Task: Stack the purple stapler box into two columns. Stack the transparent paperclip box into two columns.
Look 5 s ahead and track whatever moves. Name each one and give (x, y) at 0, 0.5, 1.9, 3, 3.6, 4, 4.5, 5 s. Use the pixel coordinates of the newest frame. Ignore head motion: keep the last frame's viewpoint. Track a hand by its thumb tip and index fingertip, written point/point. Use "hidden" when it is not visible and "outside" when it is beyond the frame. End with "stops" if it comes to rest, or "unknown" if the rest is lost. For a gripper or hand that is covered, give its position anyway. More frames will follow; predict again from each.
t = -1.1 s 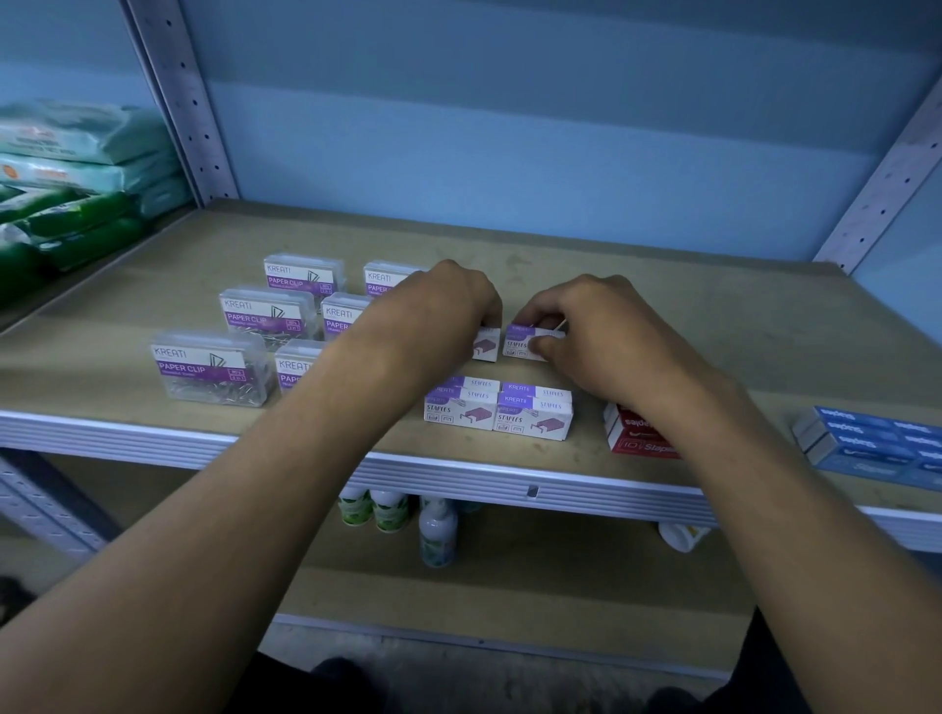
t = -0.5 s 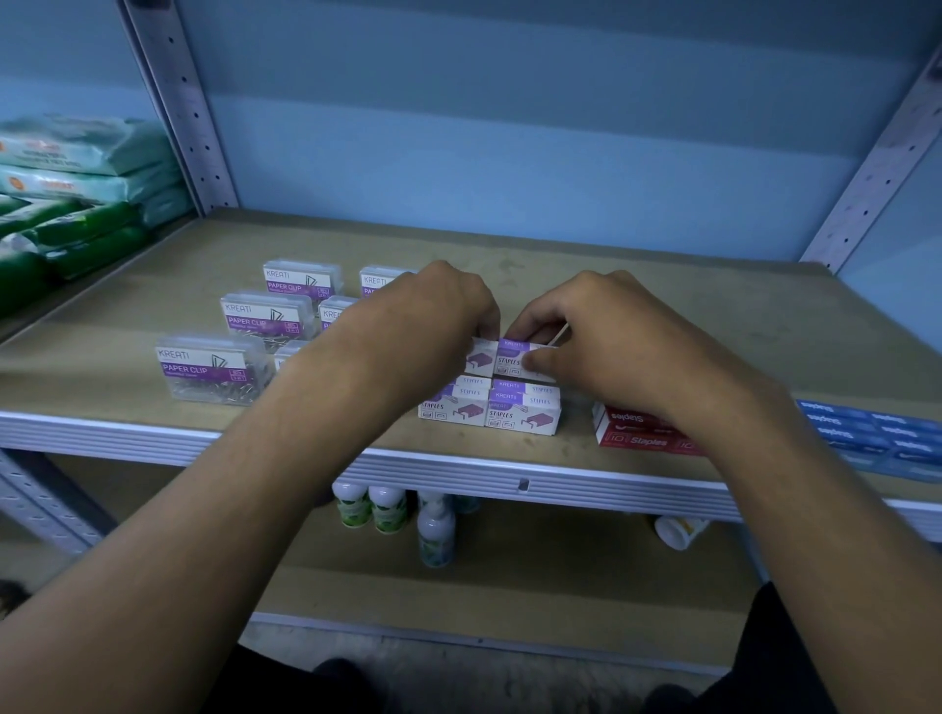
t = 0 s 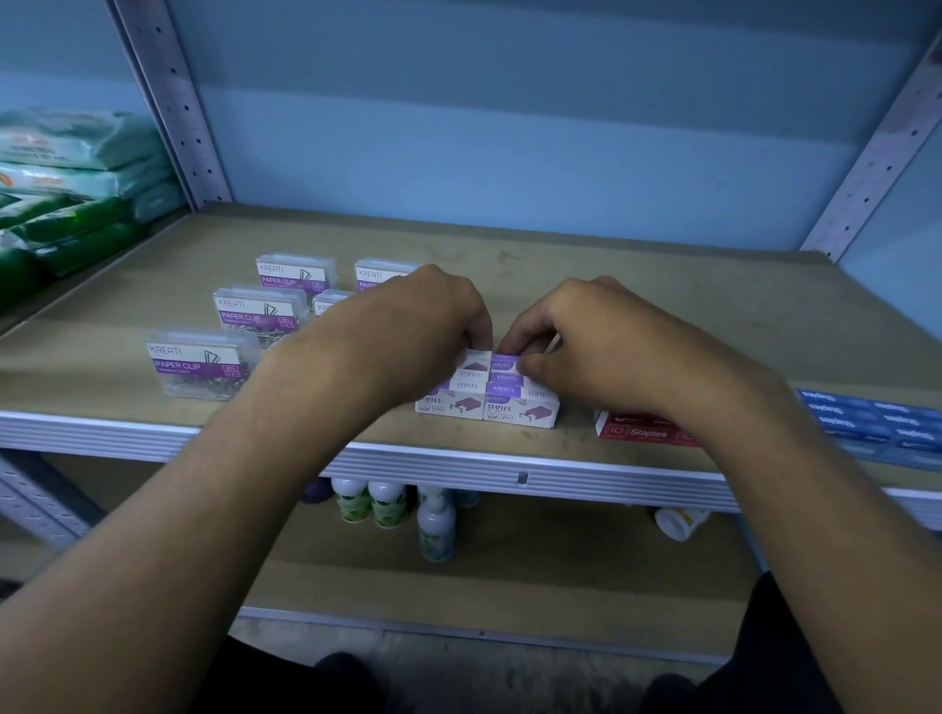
purple and white staples box: (469, 362) (469, 366) (429, 363) stops
transparent paperclip box: (261, 315) (261, 315) (261, 315) (246, 317) (241, 338) (238, 334) (252, 334) (258, 334)
transparent paperclip box: (333, 303) (333, 303) (333, 303) (336, 327) (331, 339) (338, 339) stops
transparent paperclip box: (202, 367) (202, 367) (202, 367) (202, 367) (202, 367) (198, 368) (229, 368) (234, 368)
transparent paperclip box: (290, 368) (290, 368) (290, 368) (290, 368) (290, 368) (297, 374) (307, 376) (322, 375)
left hand: (458, 337)/(494, 345) (471, 344)/(499, 341) (308, 291)/(314, 273) (266, 305)/(293, 284) (257, 317)/(284, 303) (246, 389)/(275, 304) (256, 375)/(294, 303) (258, 375)/(294, 301)
right hand: (527, 355)/(492, 358) (497, 371)/(494, 357) (399, 326)/(392, 278) (365, 320)/(334, 296) (338, 304)/(326, 302) (317, 377)/(322, 314) (319, 372)/(322, 330) (323, 368)/(331, 310)

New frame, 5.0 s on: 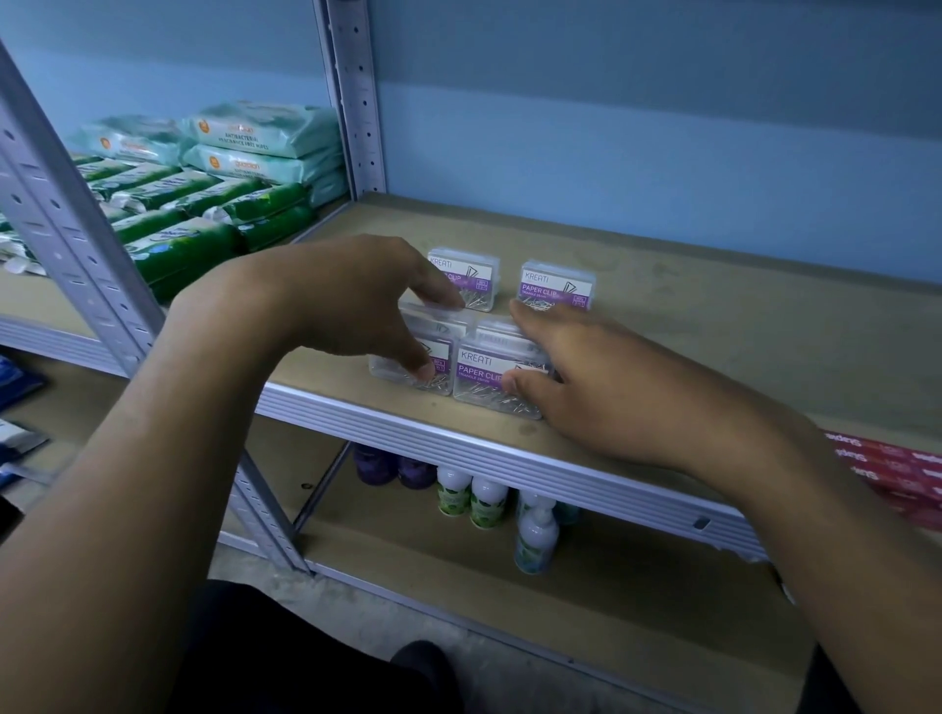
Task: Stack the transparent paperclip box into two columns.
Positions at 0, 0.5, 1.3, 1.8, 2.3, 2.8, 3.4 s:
transparent paperclip box: (462, 280) (462, 280) (457, 281) (451, 290) (442, 303) stops
transparent paperclip box: (556, 290) (556, 290) (550, 296) (530, 303) (524, 318) stops
left hand: (436, 368)/(469, 299) (488, 262)/(470, 228) (463, 275)/(489, 252) (459, 278)/(490, 255) (448, 290)/(482, 275) (459, 289)/(481, 289) (445, 372)/(479, 289)
right hand: (500, 371)/(503, 311) (546, 288)/(539, 231) (574, 288)/(542, 258) (550, 292)/(518, 266) (548, 306)/(512, 290) (511, 312)/(505, 293) (496, 404)/(499, 306)

